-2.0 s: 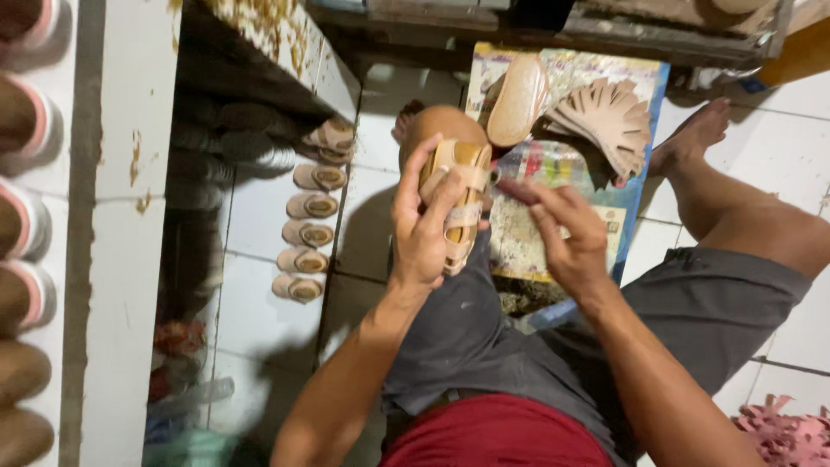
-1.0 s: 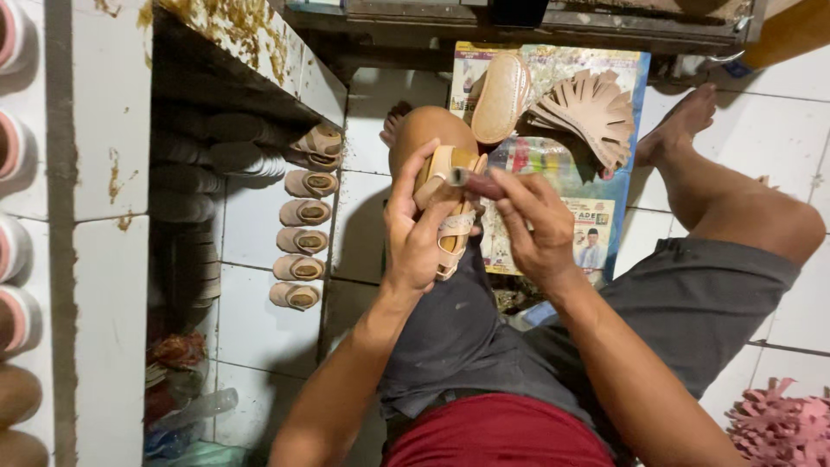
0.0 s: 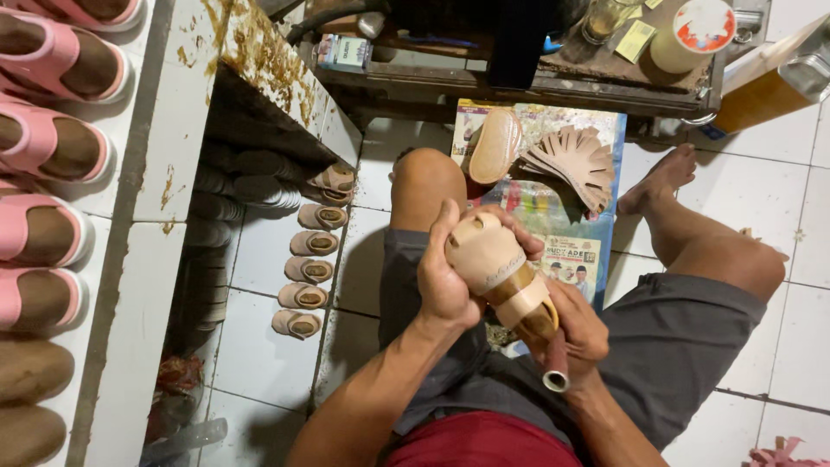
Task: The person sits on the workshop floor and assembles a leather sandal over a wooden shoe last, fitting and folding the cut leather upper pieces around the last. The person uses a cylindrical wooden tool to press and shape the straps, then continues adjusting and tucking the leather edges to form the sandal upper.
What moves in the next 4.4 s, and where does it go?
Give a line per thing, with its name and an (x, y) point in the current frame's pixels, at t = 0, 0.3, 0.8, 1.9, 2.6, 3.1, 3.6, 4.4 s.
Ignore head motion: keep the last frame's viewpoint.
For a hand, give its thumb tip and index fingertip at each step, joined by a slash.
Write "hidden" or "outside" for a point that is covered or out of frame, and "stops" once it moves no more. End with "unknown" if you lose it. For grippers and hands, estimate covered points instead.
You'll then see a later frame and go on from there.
beige leather sandal on a last: (499, 270) (510, 320) (478, 243) (531, 284) (542, 293) (539, 291) (516, 283) (519, 290)
dark red cylindrical tool: (555, 357) (650, 274) (523, 225) (500, 242) (508, 251) (500, 249) (549, 281) (549, 281)
left hand: (442, 202)/(502, 228) (495, 296)/(548, 280) (441, 222)/(493, 208) (542, 314)/(522, 244) (535, 324)/(522, 288) (543, 326)/(520, 271) (497, 248)/(511, 216) (492, 260)/(505, 221)
right hand: (513, 317)/(541, 280) (579, 288)/(567, 247) (527, 236)/(535, 208) (546, 251)/(512, 249) (543, 241)/(517, 255) (545, 247)/(505, 258) (518, 317)/(510, 277) (521, 318)/(506, 305)

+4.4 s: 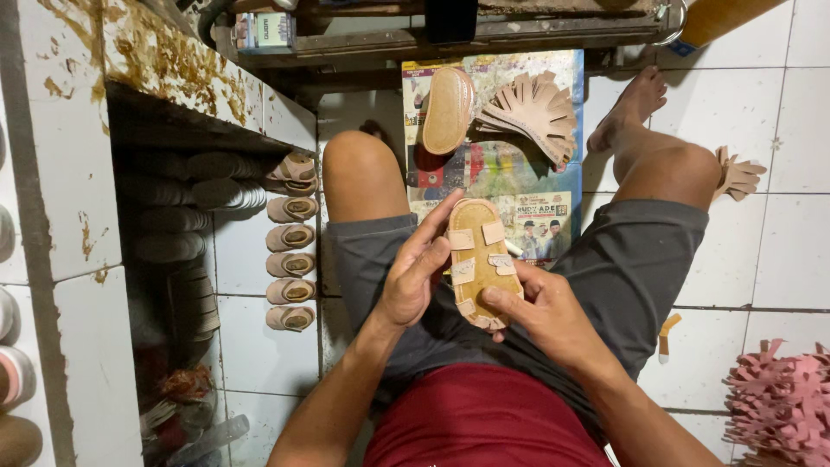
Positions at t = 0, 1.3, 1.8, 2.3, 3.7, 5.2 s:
beige leather sandal on a last: (482, 263) (428, 229) (421, 236) (426, 234) (344, 236) (246, 261)
left hand: (448, 241)/(458, 194) (444, 260)/(421, 188) (428, 262)/(407, 190) (415, 274)/(419, 181) (380, 212)/(391, 188) (282, 259)/(267, 232)
right hand: (488, 291)/(475, 278) (494, 227)/(482, 196) (479, 255)/(464, 223) (473, 263)/(465, 230) (420, 201)/(400, 176) (493, 250)/(500, 213)

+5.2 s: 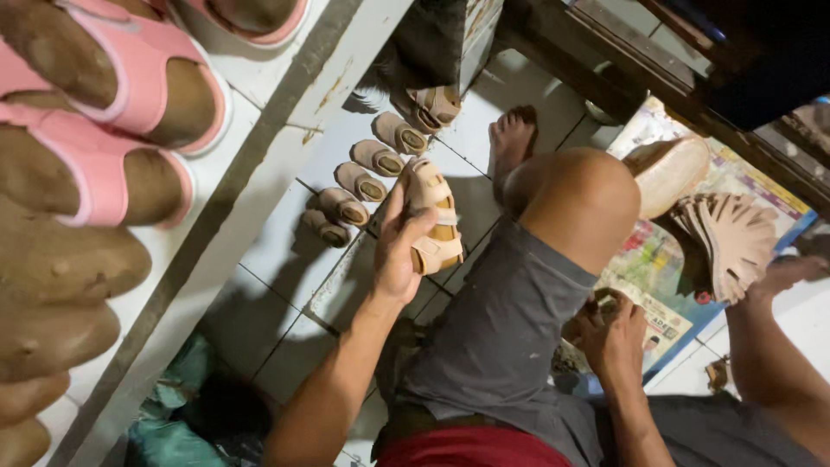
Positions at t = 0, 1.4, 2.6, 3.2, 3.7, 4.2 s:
beige leather sandal on a last: (433, 217) (407, 120) (404, 106) stops
left hand: (428, 215)/(418, 170) (435, 81)/(368, 91) (453, 330)/(441, 289) (111, 415)/(104, 392) outside outside
right hand: (579, 321)/(612, 295) (597, 309)/(607, 289) (615, 224)/(669, 204) (643, 220)/(630, 236) (615, 218)/(623, 198) (602, 176)/(628, 147)

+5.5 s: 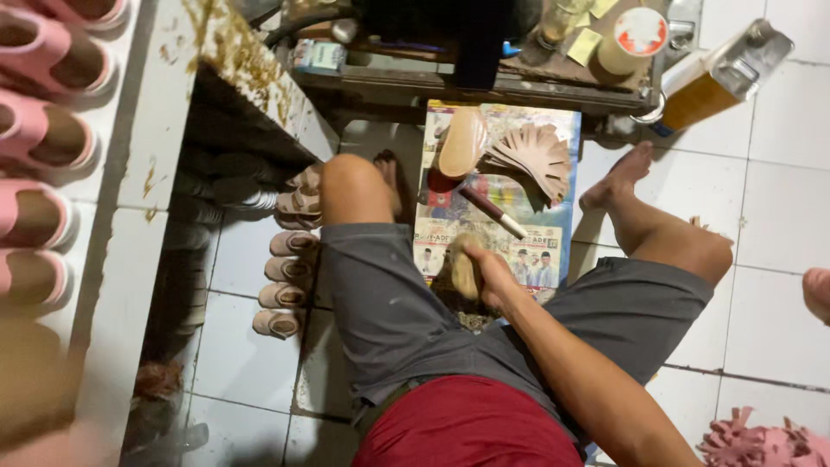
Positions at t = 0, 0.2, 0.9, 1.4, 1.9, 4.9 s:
wooden shoe last: (464, 269) (483, 249) (507, 247) (529, 232) (542, 235) (503, 225)
wooden shoe last: (373, 259) (430, 232) (455, 229) stops
tan oval insole: (460, 141) (460, 141) (463, 146) (462, 148) (464, 181) (475, 186)
left hand: (167, 330)/(149, 294) (415, 231)/(409, 214) (454, 127)/(452, 115) (459, 127)/(449, 109) (453, 158)/(465, 150) (437, 163)/outside
right hand: (457, 229)/(444, 237) (484, 210)/(466, 218) (524, 251)/(508, 247) (548, 248)/(520, 239) (552, 256)/(536, 250) (525, 267)/(513, 231)

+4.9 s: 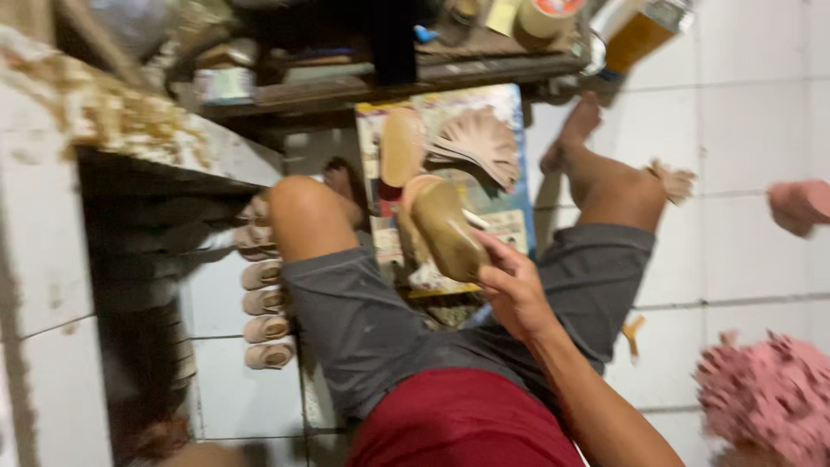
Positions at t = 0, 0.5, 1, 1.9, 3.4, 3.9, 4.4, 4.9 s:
wooden shoe last: (449, 231) (437, 218) (453, 208) (481, 168) (499, 337) (500, 359) (420, 251) (428, 236)
tan oval insole: (418, 189) (409, 164) (435, 161) hidden (507, 277) (502, 301) (391, 198) (407, 189)
beige slotted leather upper: (476, 141) (476, 141) (476, 141) (478, 126) (424, 272) (415, 315) (470, 199) (482, 204)
left hand: (263, 314)/outside (448, 274)/(387, 176) (475, 254)/(420, 171) (507, 185)/(478, 130) (476, 404)/(494, 266) (478, 423)/(498, 294) (438, 306)/(389, 204) (455, 281)/(394, 195)
right hand: (478, 270)/(463, 230) (457, 280)/(482, 212) (474, 258)/(492, 216) (486, 139)/(480, 133) (545, 307)/(481, 290) (546, 336)/(467, 325) (475, 267)/(470, 229) (459, 272)/(474, 233)

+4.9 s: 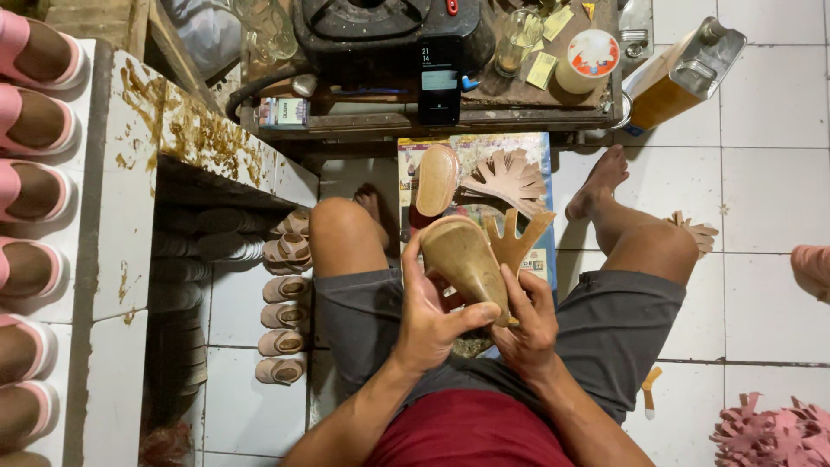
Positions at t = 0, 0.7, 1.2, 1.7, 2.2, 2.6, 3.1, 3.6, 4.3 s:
wooden shoe last: (464, 267) (494, 249) (487, 241) (472, 264) (477, 350) (470, 401) (468, 438) (467, 445) (468, 456)
tan oval insole: (449, 222) (481, 194) (471, 189) hidden hidden hidden hidden hidden hidden
beige slotted leather upper: (515, 243) (554, 225) (543, 221) (503, 233) (478, 311) (472, 362) (464, 392) (464, 400) (467, 399)
left hand: (492, 312)/(438, 226) (521, 311)/(468, 200) (510, 289)/(460, 195) (493, 304)/(460, 220) (488, 391)/(488, 289) (484, 456)/(479, 342) outside/(463, 365) outside/(467, 375) (459, 436)/(465, 391)
right hand: (487, 305)/(507, 269) (502, 285)/(534, 254) (499, 286)/(524, 248) (532, 265)/(527, 243) (493, 326)/(492, 278) (485, 381)/(478, 358) (478, 419)/(470, 394) (477, 429)/(471, 398) (481, 435)/(467, 399)

